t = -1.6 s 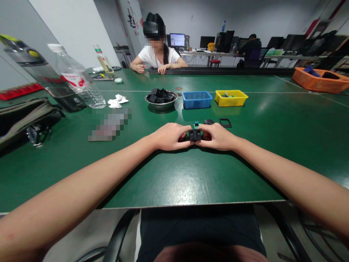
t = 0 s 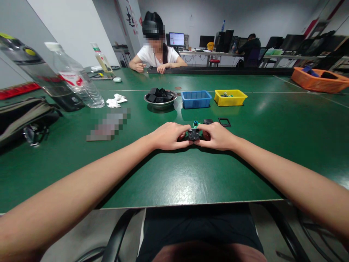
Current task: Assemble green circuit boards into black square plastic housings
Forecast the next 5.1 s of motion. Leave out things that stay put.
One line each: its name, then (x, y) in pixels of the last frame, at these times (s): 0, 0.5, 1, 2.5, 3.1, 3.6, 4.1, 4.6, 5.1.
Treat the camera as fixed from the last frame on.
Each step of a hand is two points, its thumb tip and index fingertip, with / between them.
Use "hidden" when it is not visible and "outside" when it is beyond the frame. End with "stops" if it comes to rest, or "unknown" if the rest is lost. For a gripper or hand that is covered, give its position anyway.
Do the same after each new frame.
black square plastic housing: (194, 135) (194, 135) (193, 135) (197, 132) (194, 125) (193, 127) (179, 124) (180, 125) hidden
left hand: (191, 142)/(183, 140) (191, 142)/(183, 140) (191, 142)/(184, 140) (192, 141)/(189, 135) (192, 133)/(193, 125) (191, 134)/(191, 125) (182, 128)/(179, 123) (186, 128)/(187, 122) (195, 139)/(192, 132)
right hand: (193, 143)/(197, 139) (194, 143)/(196, 137) (193, 143)/(196, 138) (194, 142)/(196, 138) (194, 137)/(195, 125) (195, 136)/(195, 126) (200, 129)/(197, 123) (198, 133)/(197, 129) (193, 138)/(195, 132)

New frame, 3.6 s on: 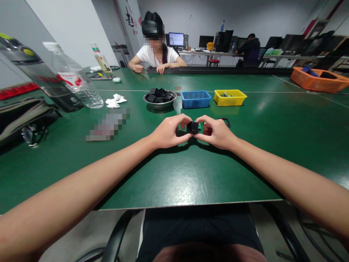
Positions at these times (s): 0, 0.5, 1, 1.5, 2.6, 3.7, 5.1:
black square plastic housing: (193, 127) (179, 124) (180, 125) hidden (182, 126) stops
green circuit board with blue switch: (199, 127) (196, 126) (197, 129) (194, 133) (194, 127) stops
left hand: (191, 135)/(191, 126) (181, 128)/(179, 123) (186, 128)/(186, 122) (195, 139)/(191, 132) (191, 134)/(190, 124) stops
right hand: (194, 136)/(194, 127) (199, 130)/(197, 124) (198, 133)/(197, 130) (193, 138)/(194, 132) (197, 133)/(196, 125) stops

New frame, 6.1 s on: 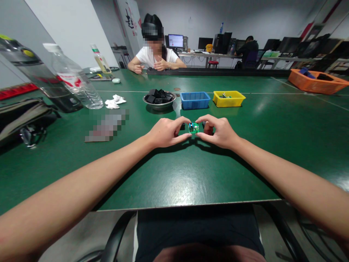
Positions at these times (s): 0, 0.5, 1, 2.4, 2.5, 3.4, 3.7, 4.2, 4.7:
left hand: (191, 135)/(189, 126) (191, 135)/(189, 126) (191, 136)/(189, 126) (191, 135)/(190, 126) (191, 135)/(190, 126) (189, 133)/(193, 125) (190, 132)/(194, 124) (193, 136)/(199, 125) (192, 134)/(193, 125)
right hand: (197, 135)/(196, 125) (196, 135)/(195, 126) (197, 135)/(196, 126) (196, 135)/(195, 126) (196, 135)/(195, 126) (192, 135)/(192, 131) (192, 132)/(193, 130) (189, 137)/(189, 130) (192, 133)/(189, 130)

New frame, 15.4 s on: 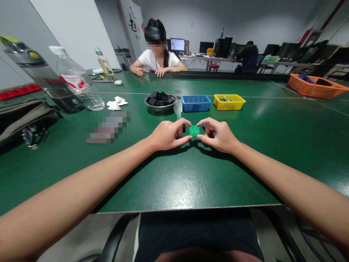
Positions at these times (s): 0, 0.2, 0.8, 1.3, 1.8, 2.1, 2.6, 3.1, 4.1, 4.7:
right hand: (197, 137)/(197, 129) (197, 137)/(197, 129) (197, 138)/(197, 129) (196, 138)/(196, 130) (196, 139)/(195, 130) (194, 141)/(192, 131) (197, 136)/(194, 131) (196, 135)/(198, 135) (196, 135)/(193, 139) (195, 136)/(193, 138)

